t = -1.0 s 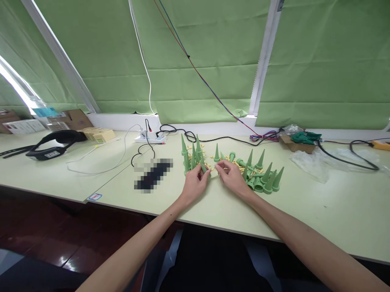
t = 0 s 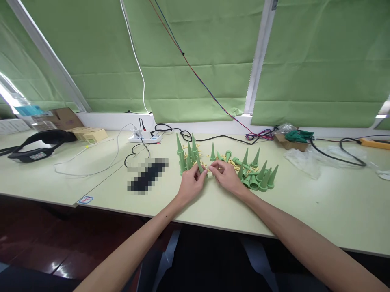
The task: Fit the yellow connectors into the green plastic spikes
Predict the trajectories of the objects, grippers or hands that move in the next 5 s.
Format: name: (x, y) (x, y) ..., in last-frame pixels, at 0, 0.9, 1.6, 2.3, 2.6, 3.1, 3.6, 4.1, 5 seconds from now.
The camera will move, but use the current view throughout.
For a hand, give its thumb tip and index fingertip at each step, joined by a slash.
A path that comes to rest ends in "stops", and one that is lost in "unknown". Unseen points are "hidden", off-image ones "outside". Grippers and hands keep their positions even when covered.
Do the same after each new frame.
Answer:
right hand: (209, 166)/(210, 170) (210, 167)/(211, 171) (210, 168)/(210, 172) (210, 165)/(217, 175) (210, 166)/(209, 169) (210, 164)/(216, 176) (211, 167)/(211, 172) (209, 167)/(209, 170) (209, 167)/(210, 173)

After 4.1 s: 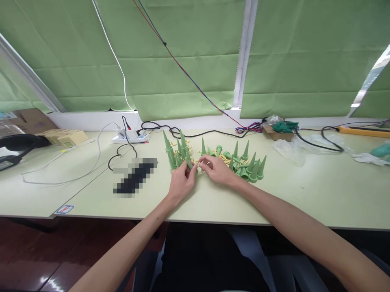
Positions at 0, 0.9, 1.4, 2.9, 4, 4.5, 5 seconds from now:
green plastic spike: (190, 164) (190, 163) (190, 163) (192, 165) (197, 171) stops
left hand: (197, 167)/(194, 172) (197, 167)/(194, 172) (197, 167)/(193, 174) (199, 168)/(196, 172) (198, 172)/(200, 171) stops
right hand: (199, 164)/(199, 167) (199, 164)/(201, 170) (199, 161)/(202, 170) (201, 166)/(204, 171) (201, 163)/(205, 170) (201, 163)/(205, 170) (202, 164)/(208, 173)

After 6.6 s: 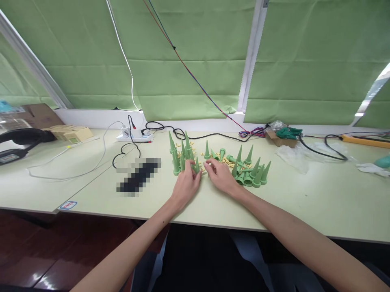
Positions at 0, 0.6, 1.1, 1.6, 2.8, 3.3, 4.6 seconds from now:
green plastic spike: (197, 166) (201, 168) (197, 160) (194, 153) stops
green plastic spike: (207, 151) (207, 151) hidden hidden (208, 164) (202, 171) (204, 171)
left hand: (200, 171)/(197, 166) (201, 176)/(200, 168) (201, 176)/(204, 172) (204, 180)/(207, 180) (204, 173)/(203, 167) (205, 177)/(200, 180) (207, 177)/(200, 180)
right hand: (204, 165)/(203, 167) (202, 166)/(202, 169) (199, 146)/(200, 149) (195, 144)/(196, 151) (210, 154)/(205, 155) (200, 157)/(204, 163) (220, 168)/(212, 163)

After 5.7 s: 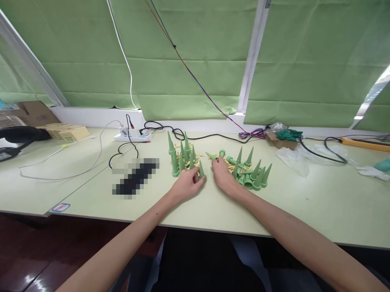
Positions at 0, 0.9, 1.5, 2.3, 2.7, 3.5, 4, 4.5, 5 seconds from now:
small yellow connector: hidden hidden (209, 162) (209, 167) (208, 170) (206, 172) (206, 173) stops

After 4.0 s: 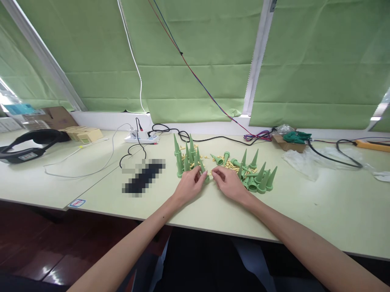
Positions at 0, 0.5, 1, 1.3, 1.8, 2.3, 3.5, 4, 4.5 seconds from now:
small yellow connector: (211, 174) (211, 176) (212, 177) (212, 175) (215, 167) (213, 171) (215, 169) (212, 171) (214, 173)
left hand: (207, 173)/(199, 180) (209, 175)/(202, 182) (210, 177)/(204, 183) (209, 176)/(209, 175) (203, 172)/(203, 175) (206, 172)/(199, 182) (206, 174)/(208, 165) (200, 167)/(202, 185) (206, 172)/(204, 182)

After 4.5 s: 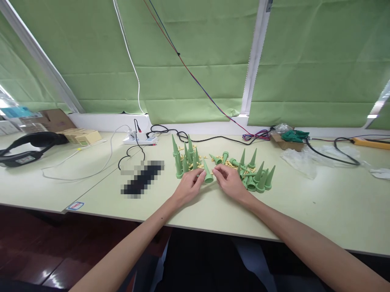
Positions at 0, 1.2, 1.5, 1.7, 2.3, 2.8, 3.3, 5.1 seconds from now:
left hand: (205, 172)/(203, 182) (209, 180)/(206, 179) (208, 180)/(206, 181) (208, 179)/(208, 178) (203, 170)/(202, 185) (209, 177)/(204, 181) (209, 177)/(206, 177) (211, 181)/(208, 181)
right hand: (214, 170)/(215, 177) (214, 170)/(216, 177) (213, 172)/(216, 178) (213, 170)/(217, 178) (212, 169)/(216, 178) (213, 168)/(218, 179) (213, 166)/(220, 179) (212, 170)/(222, 180)

